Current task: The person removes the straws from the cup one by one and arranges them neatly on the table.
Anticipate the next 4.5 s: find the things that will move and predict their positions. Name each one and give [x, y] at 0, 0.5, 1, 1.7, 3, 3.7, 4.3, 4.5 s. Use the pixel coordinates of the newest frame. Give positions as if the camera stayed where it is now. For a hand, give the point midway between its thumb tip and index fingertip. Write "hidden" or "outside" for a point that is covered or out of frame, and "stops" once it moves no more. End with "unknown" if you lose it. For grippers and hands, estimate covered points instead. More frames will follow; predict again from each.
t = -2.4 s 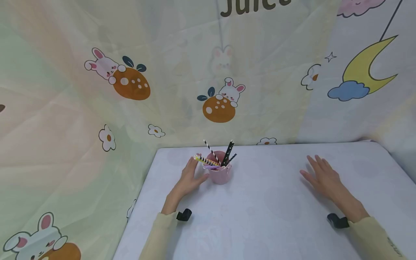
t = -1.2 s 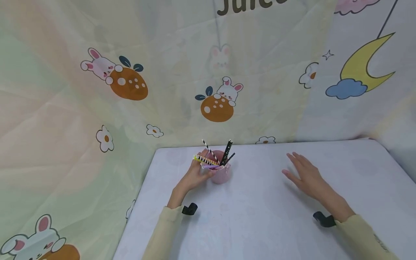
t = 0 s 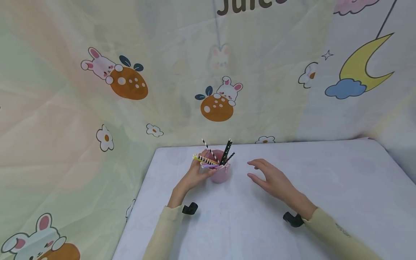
pink and white striped straw: hidden hidden hidden [218, 167] [222, 154] [247, 144] [263, 145] [262, 145]
right hand: [250, 171] [232, 173] [223, 171] [218, 171] [225, 154] [252, 139] [260, 143] [262, 147]

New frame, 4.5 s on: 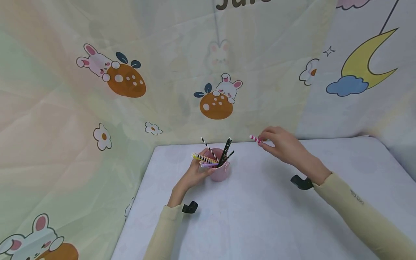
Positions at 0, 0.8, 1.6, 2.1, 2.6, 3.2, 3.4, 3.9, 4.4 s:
pink and white striped straw: [262, 144] [273, 160] stops
right hand: [262, 146] [264, 160] [263, 164] [263, 165] [261, 163] [258, 158] [256, 156] [256, 148] [250, 145]

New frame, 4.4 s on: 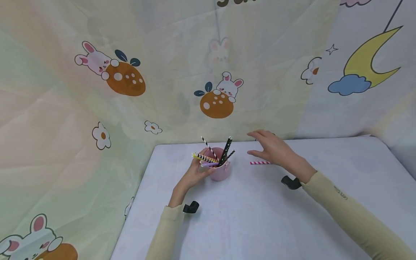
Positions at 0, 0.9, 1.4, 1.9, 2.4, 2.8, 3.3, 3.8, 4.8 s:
lavender straw: [209, 165] [209, 165] [209, 165] [209, 165] [207, 165] [207, 166] [208, 162] [213, 152] [234, 133]
right hand: [251, 145] [228, 156] [219, 162] [214, 165] [210, 167] [209, 167] [210, 164] [215, 152] [239, 128]

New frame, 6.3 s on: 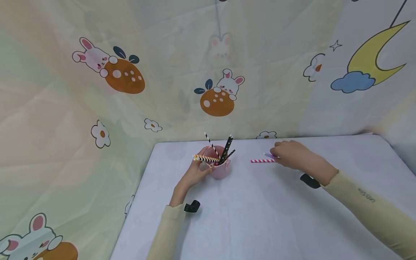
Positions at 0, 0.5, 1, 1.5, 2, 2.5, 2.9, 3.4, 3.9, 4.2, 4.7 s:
lavender straw: [281, 159] [279, 165] [280, 167] stops
right hand: [278, 161] [270, 166] [269, 167] [267, 167] [266, 168] [266, 168] [265, 169] [263, 163] [261, 151] [257, 142] [250, 135]

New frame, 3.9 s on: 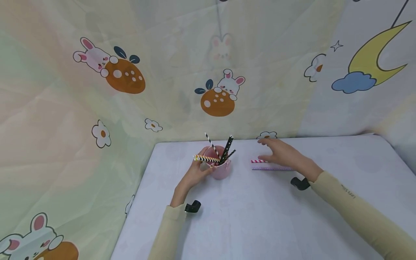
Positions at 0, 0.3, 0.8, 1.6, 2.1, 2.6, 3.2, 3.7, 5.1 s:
right hand: [262, 151] [257, 142] [251, 136] [231, 140] [218, 147] [213, 157] [211, 161] [211, 161] [209, 157]

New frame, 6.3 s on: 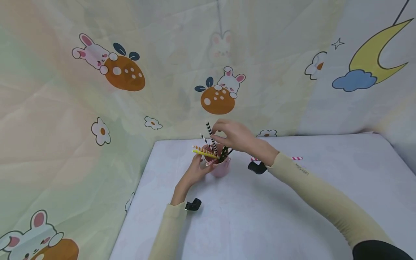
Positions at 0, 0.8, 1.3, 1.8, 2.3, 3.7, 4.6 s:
black and white striped straw: [212, 139] [231, 121] [248, 119] [264, 143] [272, 160] [281, 174] [281, 175]
right hand: [214, 138] [234, 122] [253, 122] [267, 145] [274, 162] [273, 173] [268, 170]

